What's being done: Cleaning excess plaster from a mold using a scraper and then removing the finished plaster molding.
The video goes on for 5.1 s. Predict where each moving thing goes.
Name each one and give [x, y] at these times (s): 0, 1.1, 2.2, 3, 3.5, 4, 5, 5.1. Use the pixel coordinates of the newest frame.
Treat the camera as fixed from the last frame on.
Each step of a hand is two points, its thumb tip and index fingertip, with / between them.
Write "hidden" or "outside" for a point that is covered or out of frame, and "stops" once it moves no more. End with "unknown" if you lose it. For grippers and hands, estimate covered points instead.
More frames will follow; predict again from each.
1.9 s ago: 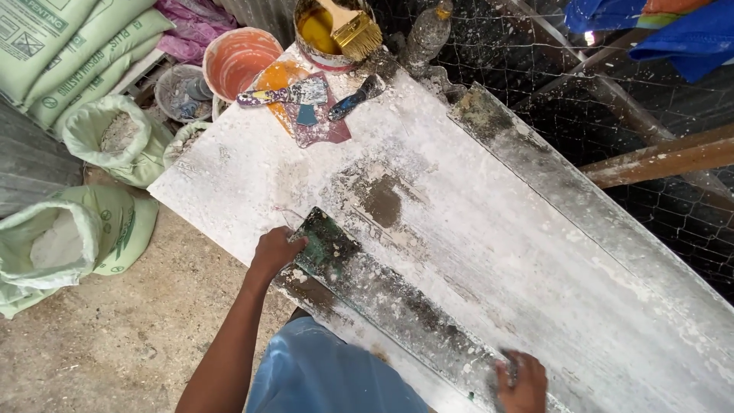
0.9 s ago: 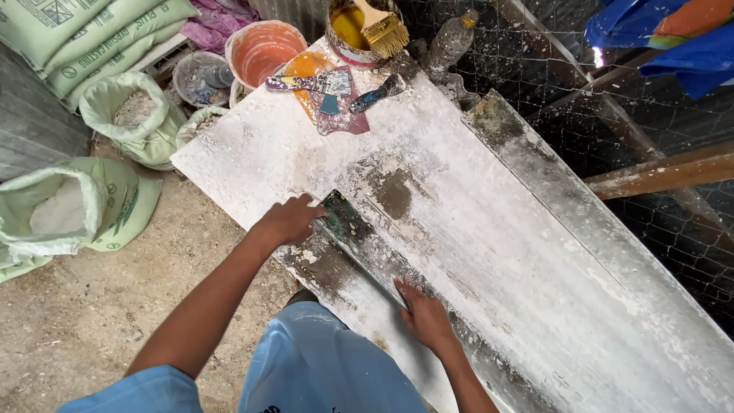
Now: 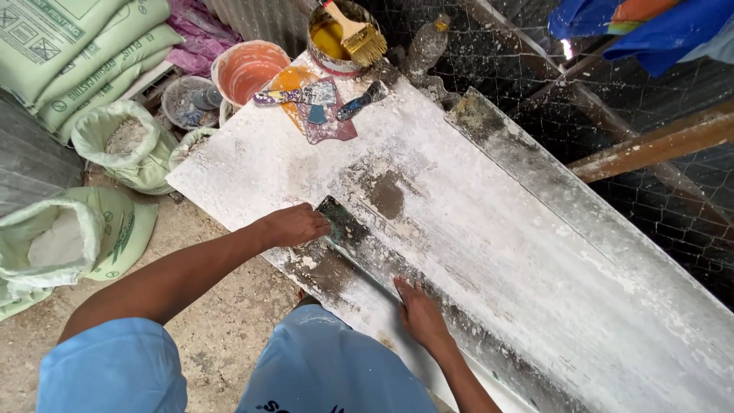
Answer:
long green plaster-stained mold: [442, 318] [431, 300] [438, 300] [435, 305] [438, 304] [439, 299] [455, 316] [455, 318]
left hand: [310, 234]/[329, 229] [311, 239]/[305, 236] [317, 225]/[310, 233] [307, 236]/[297, 239] [310, 225]/[303, 236] [323, 188]/[320, 210] [309, 244]/[318, 229] [308, 243]/[317, 233]
right hand: [405, 304]/[395, 281] [325, 264]/[339, 221] [329, 246]/[326, 232] [321, 258]/[330, 209] [320, 256]/[325, 224] [328, 253]/[328, 230] [332, 248]/[333, 237] [330, 248]/[332, 240]

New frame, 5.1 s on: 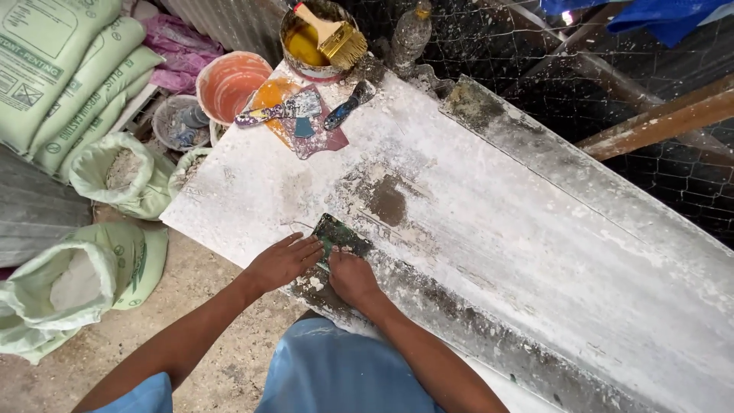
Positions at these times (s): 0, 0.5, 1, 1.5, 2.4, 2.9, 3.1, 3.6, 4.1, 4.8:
long green plaster-stained mold: [470, 327] [477, 331] [461, 329] [468, 346] [459, 340] [451, 346] [457, 350] [516, 384] outside outside
left hand: [310, 267]/[319, 255] [307, 259]/[319, 251] [289, 248]/[293, 231] [305, 269]/[305, 246] [315, 256]/[315, 236] [313, 267]/[317, 256] [313, 269]/[309, 255] [315, 258]/[305, 263] [308, 267]/[282, 275] outside/[523, 404]
right hand: [334, 268]/[335, 259] [335, 271]/[336, 251] [331, 276]/[334, 261] [333, 284]/[337, 268] [329, 285]/[335, 266] [331, 288]/[335, 272] [333, 286]/[336, 267] [369, 314]/[376, 294] outside outside

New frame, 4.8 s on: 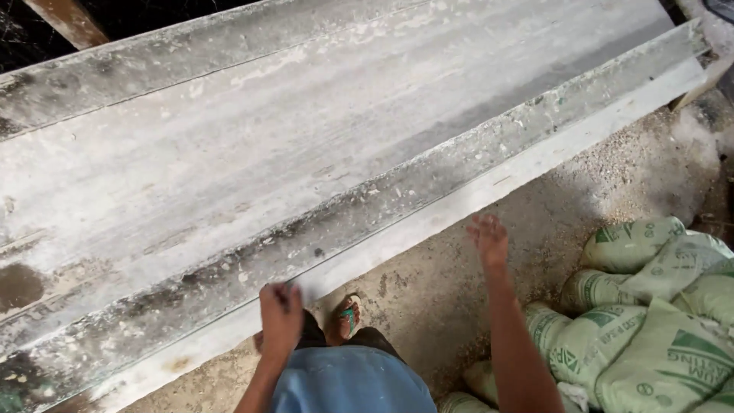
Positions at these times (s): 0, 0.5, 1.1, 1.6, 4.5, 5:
long green plaster-stained mold: [373, 206] [394, 195] [416, 181] [459, 174] [389, 194] [378, 197]
left hand: [293, 290]/[288, 286] [266, 282]/[272, 282] [284, 274]/[274, 279] [273, 281]/[262, 282] [277, 248]/[260, 267] [275, 254]/[262, 269]
right hand: [481, 218]/[476, 218] [472, 164]/[469, 172] [539, 133]/[536, 138] [601, 121]/[606, 102] unknown

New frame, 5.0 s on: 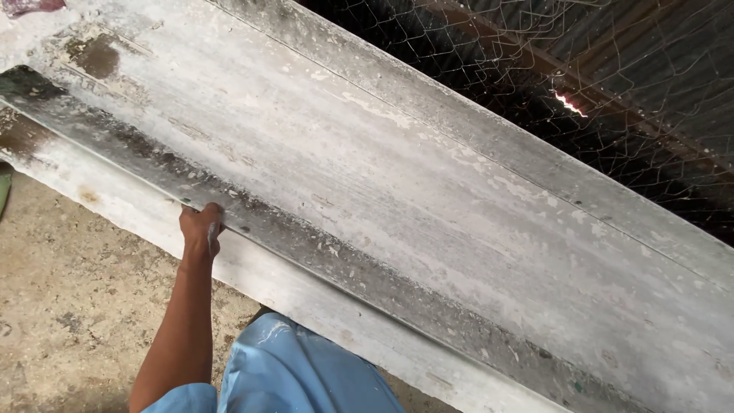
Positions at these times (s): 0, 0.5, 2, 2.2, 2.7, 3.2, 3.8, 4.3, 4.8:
long green plaster-stained mold: [338, 266] [329, 266] [217, 214] [194, 192] [190, 188] [160, 179] [138, 142] [137, 143] [154, 151]
left hand: [217, 208]/[202, 208] [216, 219]/[192, 224] [85, 163]/[92, 179] [77, 180]/[70, 187] outside/[35, 128] outside/[30, 123] outside outside [14, 98]/outside

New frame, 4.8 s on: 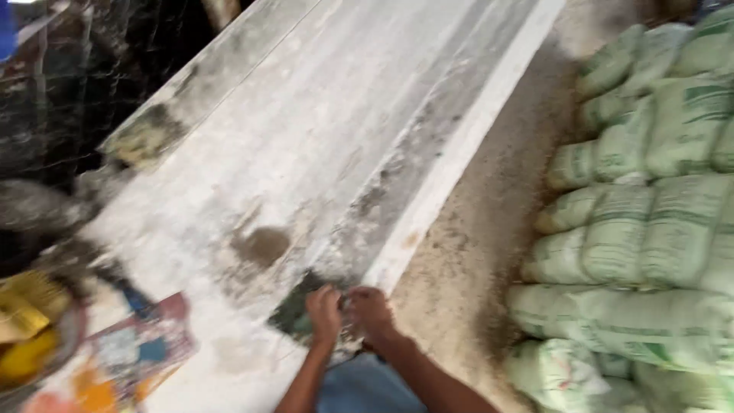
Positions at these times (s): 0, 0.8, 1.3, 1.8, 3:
long green plaster-stained mold: [407, 149] [422, 138] [417, 144] [422, 153] [434, 143]
left hand: [327, 287]/[329, 298] [316, 317]/[324, 287] [321, 279]/[322, 283] [324, 286]/[320, 302] [310, 318]/[310, 291]
right hand: [345, 290]/[342, 288] [336, 278]/[335, 284] [344, 282]/[344, 287] [341, 283]/[339, 288] [344, 277]/[352, 262]

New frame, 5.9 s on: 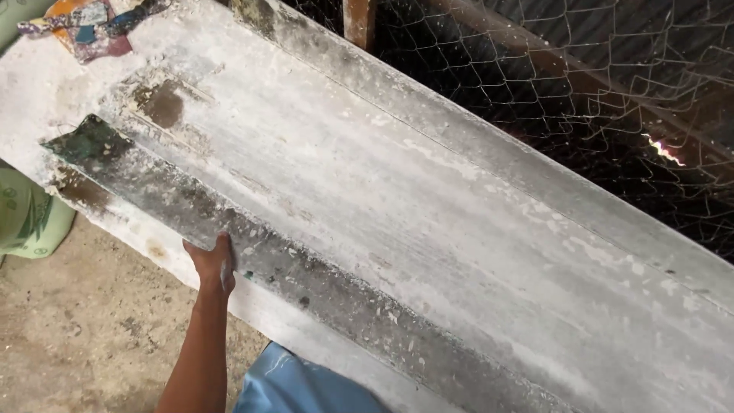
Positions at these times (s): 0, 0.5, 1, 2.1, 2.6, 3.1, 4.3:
long green plaster-stained mold: [327, 293] [371, 322] [407, 366] [352, 287] [306, 252] [267, 236] [257, 218]
left hand: [219, 235]/[183, 239] [189, 221]/[223, 229] [195, 241]/[150, 247] [226, 182]/[198, 183] [248, 179]/[227, 181] [215, 234]/[204, 207] [160, 172]/[163, 151]

